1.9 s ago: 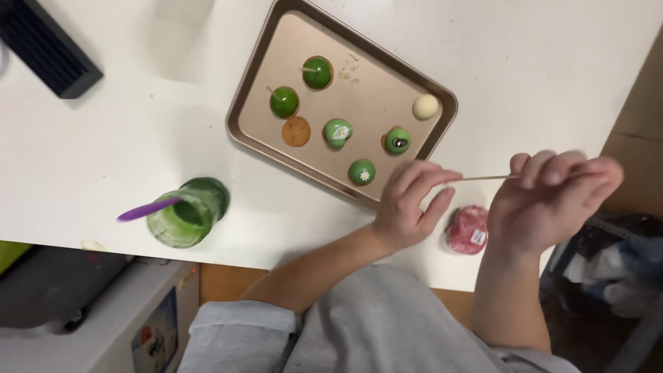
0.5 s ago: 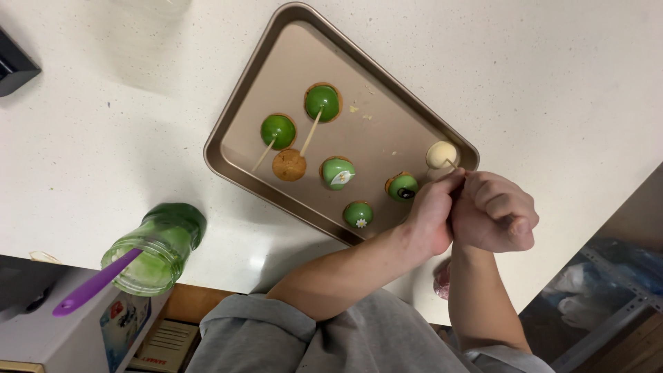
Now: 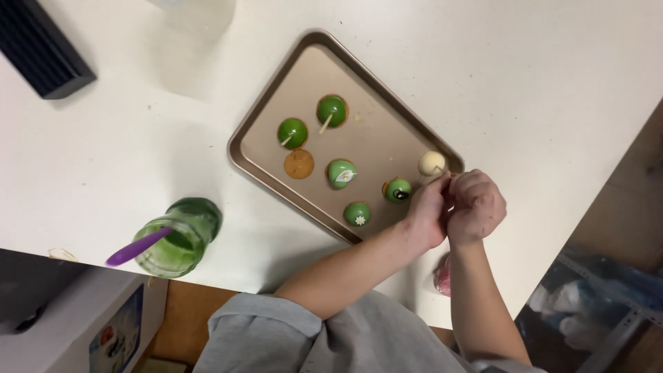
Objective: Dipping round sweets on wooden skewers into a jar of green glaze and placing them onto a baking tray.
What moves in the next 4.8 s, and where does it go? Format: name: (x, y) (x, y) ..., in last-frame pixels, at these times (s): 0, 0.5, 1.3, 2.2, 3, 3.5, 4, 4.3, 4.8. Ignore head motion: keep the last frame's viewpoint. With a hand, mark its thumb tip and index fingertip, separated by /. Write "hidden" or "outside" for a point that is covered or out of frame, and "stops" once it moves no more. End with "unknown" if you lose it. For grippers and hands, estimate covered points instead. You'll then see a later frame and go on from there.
wooden skewer: (450, 174) (451, 198) (447, 202) (458, 211) (522, 253) (361, 305) (197, 309) (167, 276) (167, 265)
round dome-shaped sweet: (431, 164) (431, 164) (431, 164) (422, 185) (456, 192) (339, 249) (206, 234) (196, 227) (204, 227)
metal baking tray: (345, 143) (342, 149) (344, 163) stops
left hand: (445, 175)/(457, 180) (445, 190)/(452, 196) (445, 193)/(455, 201) (417, 141)/(418, 148) (407, 187)/(406, 179) (180, 336)/(197, 335) (179, 279)/(114, 210) (186, 257)/(121, 206) (184, 257)/(118, 208)
right hand: (492, 200)/(474, 208) (482, 210)/(464, 209) (488, 217)/(466, 217) (455, 201)/(440, 205) (547, 261)/(509, 251) (390, 299)/(362, 316) (194, 305)/(192, 299) (153, 270)/(164, 266) (155, 264)/(163, 261)

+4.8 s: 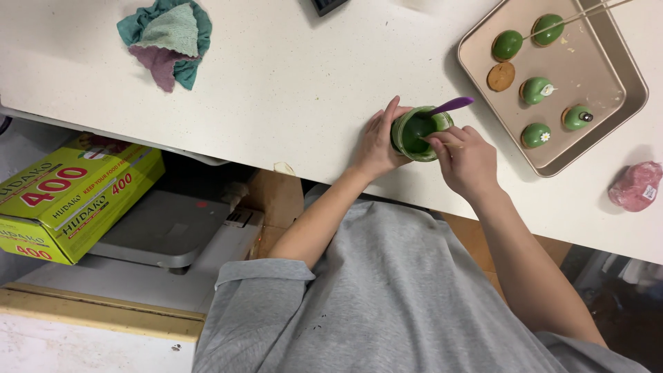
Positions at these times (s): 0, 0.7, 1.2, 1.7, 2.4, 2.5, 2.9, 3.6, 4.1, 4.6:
wooden skewer: (443, 143) (495, 159) (499, 156) (500, 145) (475, 143) (474, 143) (471, 147) (451, 142) (432, 144) (463, 145)
round dome-shaped sweet: (416, 139) (431, 140) (437, 137) (436, 137) (425, 135) (424, 134) (422, 136) stops
left hand: (421, 155)/(395, 98) (408, 166)/(385, 104) (404, 165)/(387, 115) stops
right hand: (434, 142)/(434, 143) (483, 147)/(475, 157) (487, 147)/(484, 156) (485, 138)/(483, 145) (464, 136)/(463, 142) (464, 137)/(462, 142) (464, 146)/(461, 147) (447, 143)/(447, 141) (425, 145)/(428, 140) (458, 147)/(454, 145)

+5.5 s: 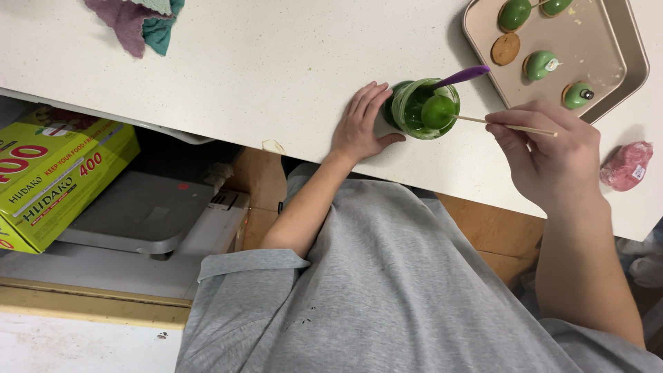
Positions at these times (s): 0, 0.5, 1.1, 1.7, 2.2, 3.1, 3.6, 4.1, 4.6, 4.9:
wooden skewer: (503, 125) (502, 125) (493, 113) (478, 116) (443, 115) (490, 122) (492, 121) (503, 117) (490, 117) (477, 123)
round dome-shaped sweet: (438, 112) (437, 114) (432, 110) (428, 112) (418, 113) (434, 110) (432, 110) (444, 116) stops
right hand: (493, 123)/(493, 119) (487, 117)/(498, 116) (479, 111)/(494, 115) (465, 116)/(481, 119) (432, 116)/(443, 116) (484, 124)/(490, 119) (480, 116)/(491, 112) (489, 108)/(501, 114) (477, 113)/(495, 121) (464, 122)/(481, 123)

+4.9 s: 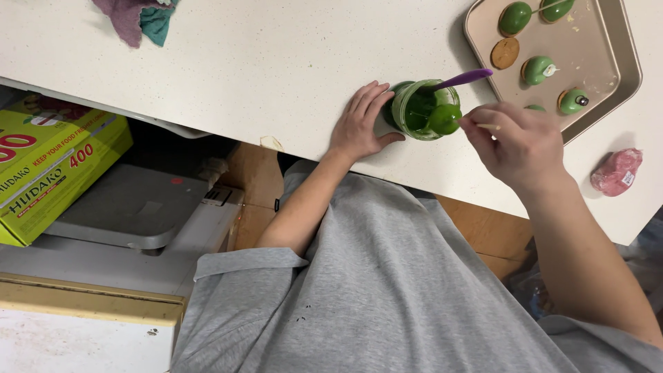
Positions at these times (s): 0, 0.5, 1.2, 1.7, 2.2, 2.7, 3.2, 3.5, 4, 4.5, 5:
wooden skewer: (479, 124) (484, 129) (507, 124) (488, 127) (525, 125) (516, 122) (503, 123) (494, 122) (530, 133) (468, 124) (437, 118)
round dome-shaped sweet: (445, 119) (455, 125) (461, 118) (455, 118) (476, 124) (448, 124) (453, 120) (452, 119) (475, 125) (421, 117) (416, 119)
right hand: (465, 123)/(482, 124) (473, 130)/(486, 131) (492, 111)/(501, 119) (473, 119)/(479, 115) (516, 113)/(517, 112) (506, 111)/(513, 123) (481, 118)/(503, 121) (476, 122)/(495, 123) (509, 124)/(530, 136) (457, 116)/(470, 118) (426, 119)/(436, 115)

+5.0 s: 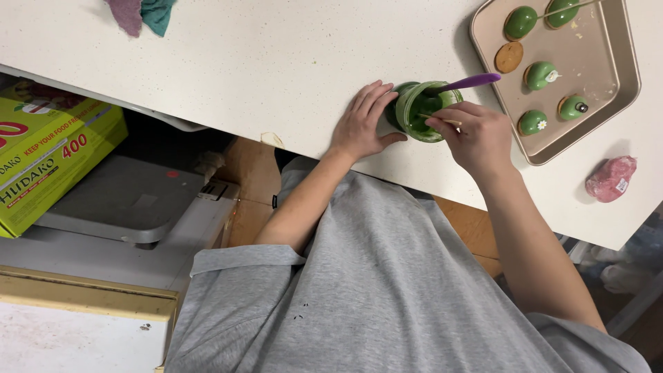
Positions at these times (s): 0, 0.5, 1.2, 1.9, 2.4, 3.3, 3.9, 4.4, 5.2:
wooden skewer: (440, 120) (482, 129) (510, 135) (503, 124) (488, 123) (473, 120) (474, 125) stops
round dome-shaped sweet: (420, 120) (425, 115) (441, 114) (436, 111) (433, 111) (425, 106) (426, 112) (424, 116) (430, 114)
right hand: (429, 120)/(439, 117) (467, 125)/(474, 129) (498, 126)/(501, 123) (498, 121)/(493, 123) (477, 117)/(484, 124) (467, 118)/(468, 120) (466, 122)/(472, 123) (456, 124)/(470, 124) (460, 124)/(469, 122)

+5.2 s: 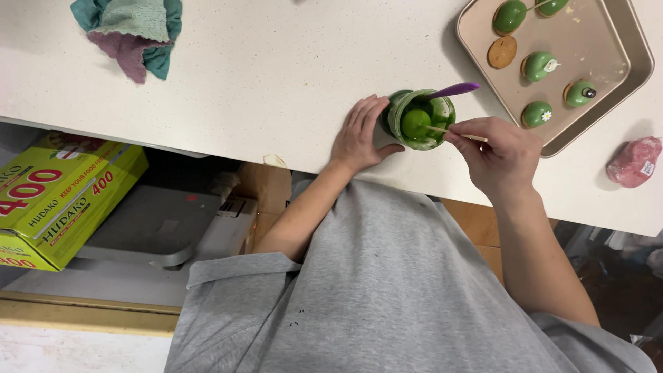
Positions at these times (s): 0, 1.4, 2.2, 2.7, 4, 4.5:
wooden skewer: (457, 134) (465, 135) (522, 137) (539, 131) (564, 142) (559, 157)
round dome-shaped sweet: (416, 124) (415, 124) (434, 122) (440, 119) (459, 128) (447, 134)
left hand: (402, 151)/(385, 100) (403, 152)/(385, 100) (401, 151)/(385, 100) (401, 150)/(384, 99) (399, 150)/(382, 97) (388, 157)/(366, 101)
right hand: (448, 132)/(456, 129) (456, 132)/(465, 131) (521, 136)/(528, 137) (572, 130)/(563, 137) (598, 145)/(589, 153) (580, 156)/(574, 159)

